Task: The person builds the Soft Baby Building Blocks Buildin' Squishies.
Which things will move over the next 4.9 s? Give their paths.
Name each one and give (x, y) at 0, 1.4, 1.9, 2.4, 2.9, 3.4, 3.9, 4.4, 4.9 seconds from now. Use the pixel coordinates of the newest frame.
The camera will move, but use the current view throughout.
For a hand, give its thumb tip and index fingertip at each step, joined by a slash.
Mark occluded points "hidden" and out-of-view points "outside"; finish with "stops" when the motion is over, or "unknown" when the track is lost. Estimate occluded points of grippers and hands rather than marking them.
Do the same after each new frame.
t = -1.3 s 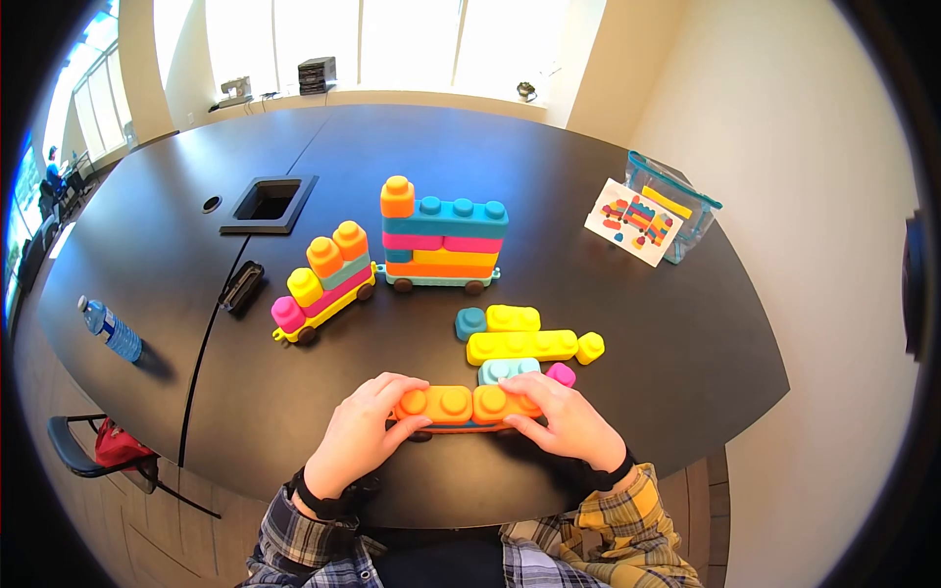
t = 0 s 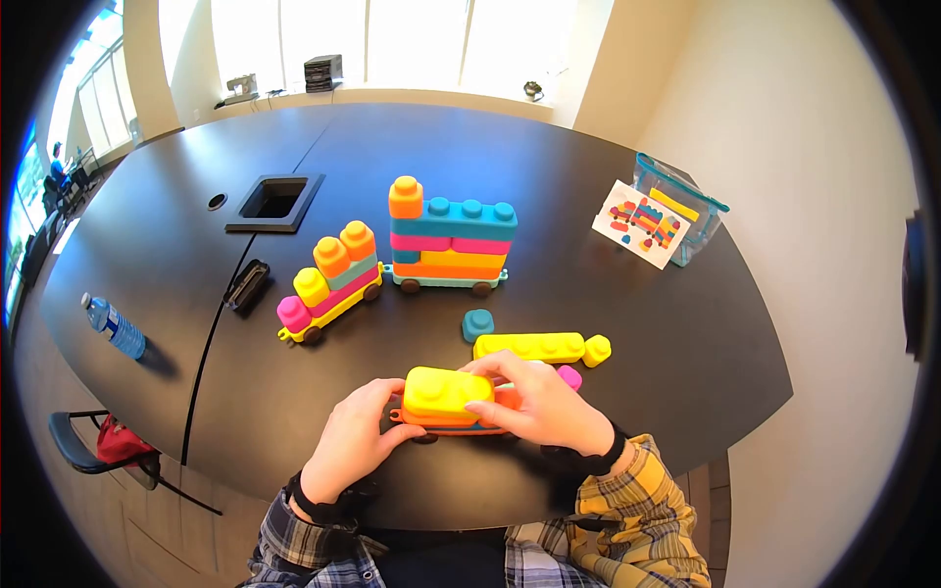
yellow single-stud block: (595, 350) (595, 350) (595, 350) (540, 379) (500, 400) stops
teal single-stud block: (476, 325) (476, 325) (476, 325) (476, 325) (476, 325) (476, 325) (489, 308) (541, 394) (537, 396)
right hand: (470, 400)/(472, 367) (491, 393)/(480, 352) (600, 358)/(594, 333) (542, 399)/(549, 351) (497, 425)/(502, 378) (492, 334)/(492, 311) (498, 313)/(506, 293) (546, 399)/(551, 368) (533, 410)/(533, 377)

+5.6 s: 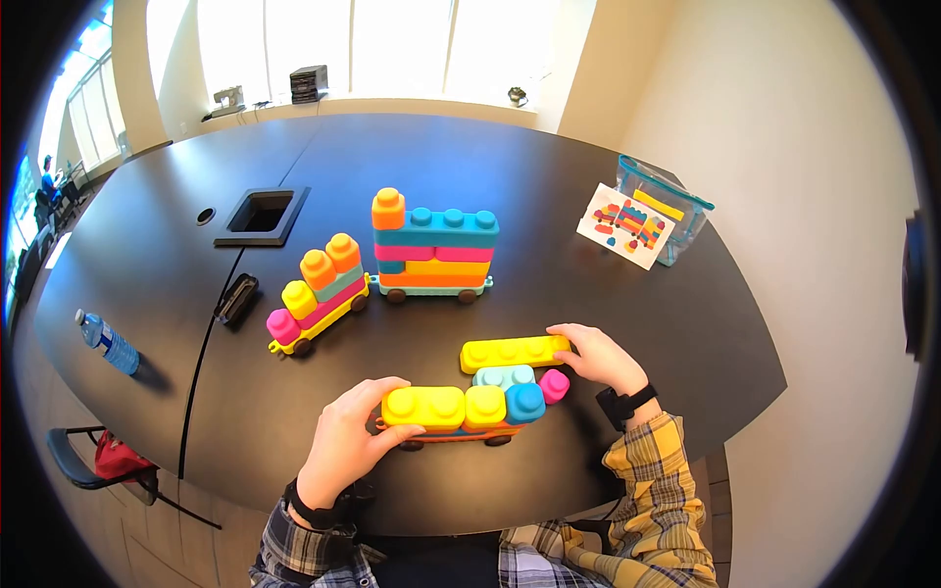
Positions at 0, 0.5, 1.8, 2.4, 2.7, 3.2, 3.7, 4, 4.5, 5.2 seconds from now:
long yellow four-stud block: (516, 353) (516, 329) (467, 404) (457, 404) (455, 401) (459, 401) (454, 399) (439, 410) stops
light blue two-stud block: (504, 376) (504, 376) (504, 376) (504, 376) (501, 374) (496, 370) (493, 368) (459, 389) (466, 383) (473, 382)
left hand: (415, 424)/(403, 382) (407, 423)/(398, 368) (403, 416)/(398, 367) (400, 415)/(391, 366) (398, 413)/(388, 365) (398, 413)/(389, 365) (411, 409)/(401, 359) stops
right hand: (555, 350)/(551, 323) (556, 350)/(555, 317) (525, 411)/(517, 376) (502, 365)/(487, 335) (496, 387)/(475, 371) (495, 384)/(481, 359) (502, 377)/(482, 312) (468, 402)/(441, 351) (477, 400)/(450, 352) (494, 395)/(470, 348)

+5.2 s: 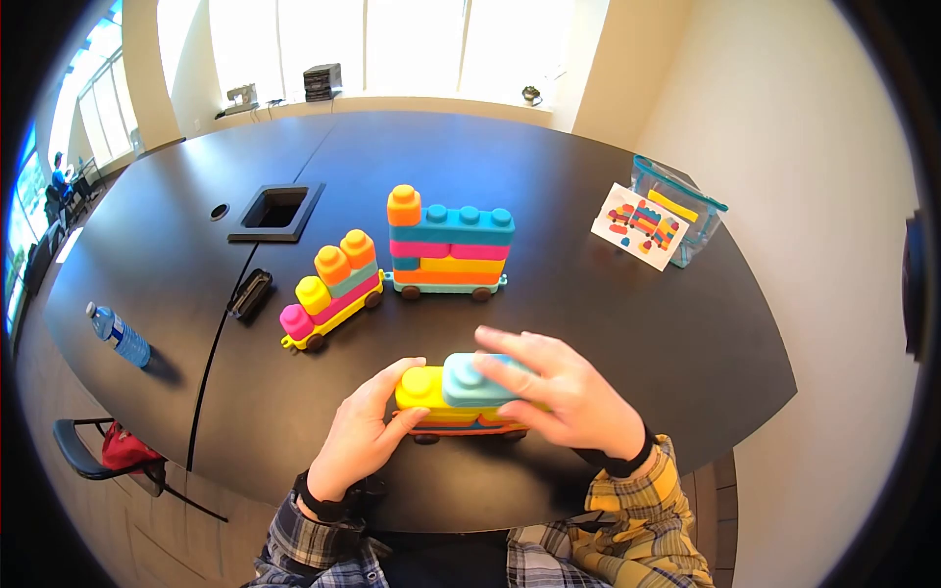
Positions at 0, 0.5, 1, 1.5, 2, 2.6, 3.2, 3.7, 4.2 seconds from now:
orange toy wagon with blocks: (468, 428) (467, 428) (467, 428) (468, 428) (528, 358) (556, 339) (551, 332) stops
yellow two-stud block: (445, 416) (441, 415) (442, 415) (443, 416) (515, 316) (550, 292) (544, 284) stops
yellow single-stud block: hidden hidden hidden hidden (567, 341) (578, 315) stops
teal single-stud block: (525, 418) (525, 418) (525, 418) (529, 415) (598, 356) (599, 336) stops
long yellow four-stud block: (453, 401) (475, 404) (475, 406) (477, 407) (554, 317) (577, 292) stops
light blue two-stud block: (487, 379) (483, 377) (483, 377) (485, 379) (581, 296) (589, 269) stops
pink single-stud block: hidden (570, 385) (558, 370) (555, 378) (636, 325) (626, 305) stops
left hand: (424, 407)/(417, 356) (411, 404)/(406, 356) (410, 404)/(407, 354) (414, 410)/(404, 354) (490, 306)/(500, 259) (528, 273)/(537, 227) (329, 382)/(320, 357) (163, 444)/(179, 463) (136, 452)/(164, 476)
right hand: (507, 392)/(484, 345) (566, 396)/(564, 363) (571, 390)/(555, 340) (539, 414)/(532, 358) (577, 369)/(586, 321) (583, 347)/(596, 322) (667, 391)/(674, 374) (775, 459)/(757, 461) (768, 451)/(747, 453)

